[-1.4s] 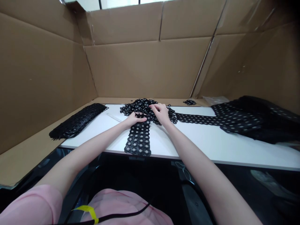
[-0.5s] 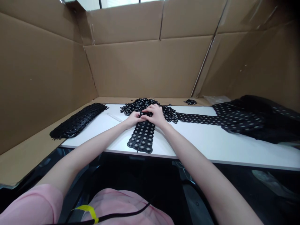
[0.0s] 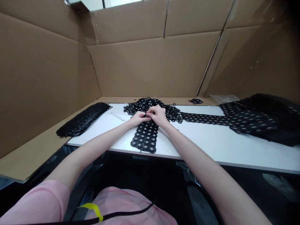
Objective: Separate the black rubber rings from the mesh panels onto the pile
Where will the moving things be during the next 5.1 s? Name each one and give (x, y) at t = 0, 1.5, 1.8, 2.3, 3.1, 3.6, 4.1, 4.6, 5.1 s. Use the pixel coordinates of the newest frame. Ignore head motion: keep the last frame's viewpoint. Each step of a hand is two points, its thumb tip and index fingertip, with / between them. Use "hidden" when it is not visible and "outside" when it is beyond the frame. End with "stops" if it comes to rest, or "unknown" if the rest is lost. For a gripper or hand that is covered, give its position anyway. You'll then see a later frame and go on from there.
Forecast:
left hand: (152, 120)/(146, 121) (151, 125)/(149, 120) (152, 121)/(145, 118) (151, 122)/(146, 118) (152, 120)/(147, 117) (151, 120)/(148, 117) (151, 120)/(151, 117) (152, 121)/(143, 117) (151, 120)/(142, 117)
right hand: (147, 113)/(147, 116) (160, 109)/(158, 108) (159, 106)/(157, 107) (147, 115)/(148, 115) (149, 114)/(149, 114) (150, 113)/(148, 116) (151, 112)/(150, 114) (154, 110)/(151, 112) (163, 109)/(161, 107)

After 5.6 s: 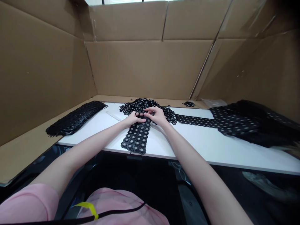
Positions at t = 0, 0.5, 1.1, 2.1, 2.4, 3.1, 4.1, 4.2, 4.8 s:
right hand: (145, 114)/(144, 111) (147, 109)/(148, 107) (143, 113)/(142, 117) (151, 107)/(147, 110) (164, 105)/(159, 107) (158, 106)/(155, 107) (145, 114)/(144, 113) (144, 114)/(144, 113) (144, 112)/(146, 119)

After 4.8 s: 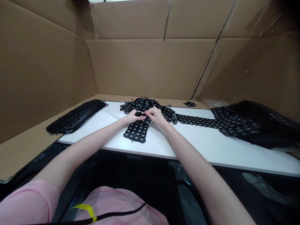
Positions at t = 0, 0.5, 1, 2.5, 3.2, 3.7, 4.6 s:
left hand: (147, 118)/(147, 117) (147, 118)/(147, 117) (147, 122)/(148, 117) (146, 119)/(147, 115) (146, 118)/(146, 117) (147, 120)/(143, 120) (148, 119)/(136, 119)
right hand: (144, 112)/(146, 119) (148, 109)/(148, 116) (145, 113)/(146, 116) (149, 112)/(149, 108) (154, 110)/(153, 109) (140, 115)/(139, 112) (145, 113)/(141, 114)

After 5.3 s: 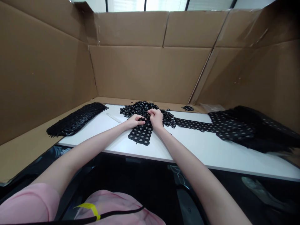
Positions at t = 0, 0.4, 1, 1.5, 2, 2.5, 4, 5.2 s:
right hand: (151, 112)/(146, 114) (149, 112)/(145, 113) (152, 113)/(149, 111) (157, 110)/(154, 109) (145, 116)/(144, 111) (145, 118)/(142, 118) (164, 110)/(161, 111) (145, 115)/(144, 113)

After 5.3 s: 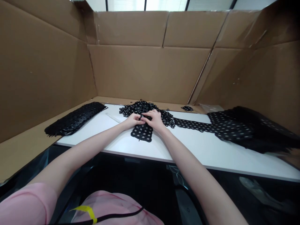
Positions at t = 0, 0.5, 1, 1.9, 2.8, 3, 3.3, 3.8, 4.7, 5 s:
left hand: (147, 123)/(144, 123) (147, 122)/(138, 122) (147, 123)/(142, 125) (147, 122)/(146, 122) (146, 121)/(145, 121) (147, 121)/(145, 121) (146, 123)/(146, 121) (147, 129)/(144, 125) (146, 124)/(142, 120) (147, 124)/(144, 122)
right hand: (142, 117)/(141, 115) (144, 116)/(143, 120) (147, 114)/(147, 121) (148, 113)/(146, 117) (151, 111)/(149, 114) (151, 111)/(149, 114) (166, 109)/(162, 112) (152, 115)/(151, 113) (143, 119)/(143, 116) (144, 117)/(143, 120)

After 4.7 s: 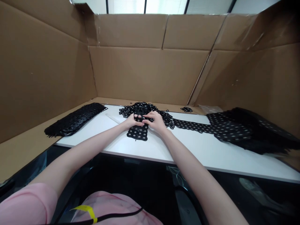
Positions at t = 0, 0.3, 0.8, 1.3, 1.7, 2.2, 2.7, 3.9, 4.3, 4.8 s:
right hand: (142, 120)/(142, 117) (144, 118)/(143, 121) (146, 116)/(145, 120) (146, 117)/(148, 122) (147, 118)/(148, 122) (150, 114)/(148, 117) (160, 111)/(158, 112) (146, 114)/(144, 113) (142, 118)/(142, 118) (144, 116)/(144, 120)

